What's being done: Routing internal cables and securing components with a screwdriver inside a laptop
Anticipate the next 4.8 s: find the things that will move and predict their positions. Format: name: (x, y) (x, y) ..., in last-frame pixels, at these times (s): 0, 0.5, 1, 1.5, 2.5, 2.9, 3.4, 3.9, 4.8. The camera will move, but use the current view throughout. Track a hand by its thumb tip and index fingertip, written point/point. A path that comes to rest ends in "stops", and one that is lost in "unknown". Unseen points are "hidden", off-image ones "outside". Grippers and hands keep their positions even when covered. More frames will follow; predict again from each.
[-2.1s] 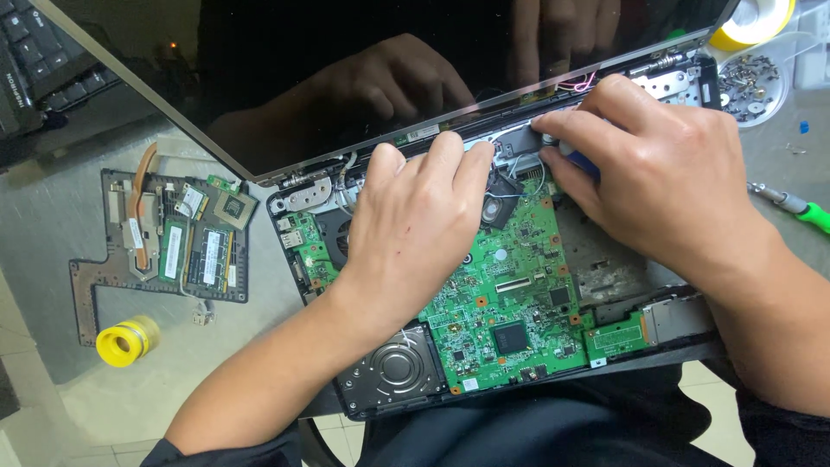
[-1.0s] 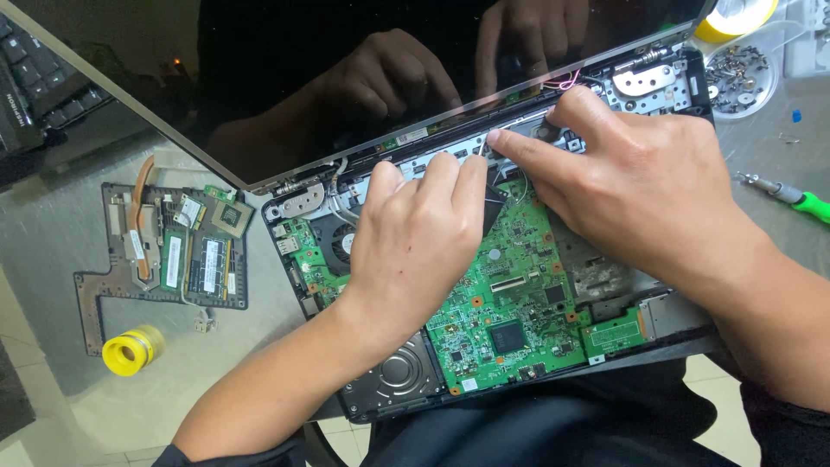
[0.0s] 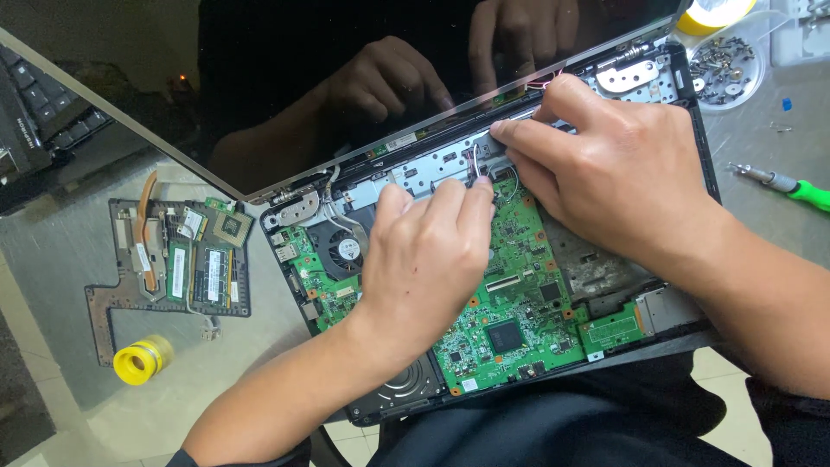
white antenna cable: (476, 166) (490, 199) (439, 283) (426, 291) (509, 199) (462, 259) (446, 245) (474, 238) (449, 242)
left hand: (475, 193)/(482, 187) (490, 238)/(511, 247) (444, 207)/(437, 192) (450, 207)/(425, 205) (505, 227)/(531, 225) (466, 224)/(450, 173) (412, 205)/(445, 188) (495, 240)/(462, 182) (381, 198)/(374, 167)
right hand: (511, 137)/(503, 132) (505, 140)/(513, 141) (500, 160)/(505, 133) (511, 146)/(501, 123) (528, 172)/(481, 141) (501, 200)/(488, 151) (514, 172)/(498, 138) (520, 169)/(503, 138) (521, 170)/(503, 135)

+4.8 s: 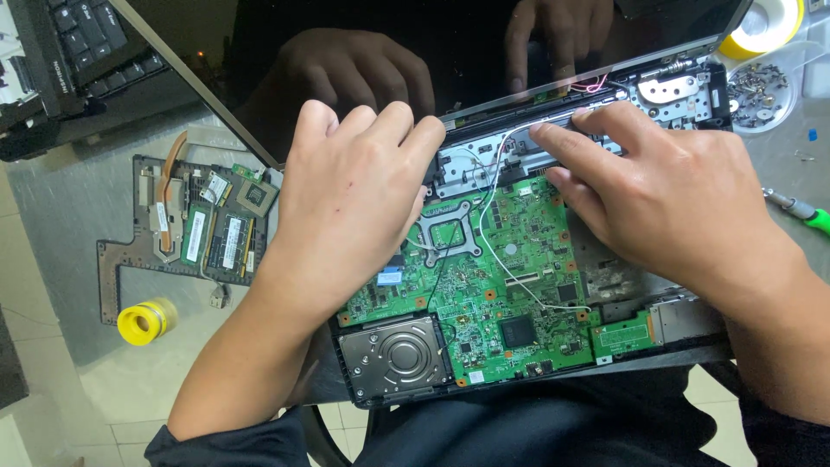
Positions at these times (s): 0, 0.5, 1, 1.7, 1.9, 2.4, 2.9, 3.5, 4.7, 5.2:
white antenna cable: (481, 231) (481, 231) (499, 228) (550, 220) (532, 228) (508, 231) (510, 230) (511, 242) (548, 241) (563, 233)
thin black antenna cable: (449, 246) (449, 246) hidden hidden hidden hidden (484, 267) (489, 270) hidden hidden
left hand: (415, 182)/(416, 149) (444, 159)/(461, 148) (502, 172)/(496, 169) (515, 156)/(503, 186) (516, 152)/(505, 177) (510, 149)/(502, 167) (511, 144)/(513, 163) (515, 150)/(512, 181) (517, 163)/(517, 203) (523, 169)/(516, 205)
right hand: (556, 169)/(544, 132) (552, 170)/(543, 130) (554, 171)/(549, 131) (556, 173)/(554, 134) (558, 173)/(555, 136) (555, 171)/(557, 131) (553, 169)/(557, 125) (555, 157)/(548, 136) (559, 126)/(562, 147) (550, 126)/(564, 151)

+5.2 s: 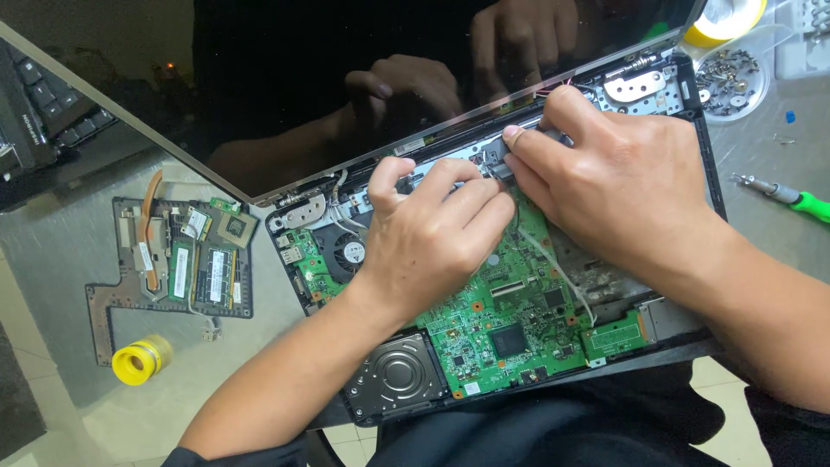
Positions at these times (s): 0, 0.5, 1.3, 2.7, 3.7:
white antenna cable: (534, 246) (509, 242) (486, 263) (473, 262) (502, 303)
thin black antenna cable: hidden hidden (482, 298) (480, 249) (490, 323)
left hand: (489, 185)/(486, 221) (485, 164)/(481, 188) (490, 184)/(487, 179) (485, 176)/(491, 172) (534, 249)/(506, 162)
right hand: (516, 135)/(532, 159) (510, 150)/(515, 138) (514, 147)/(517, 137) (520, 142)/(524, 137) (610, 118)/(603, 107)

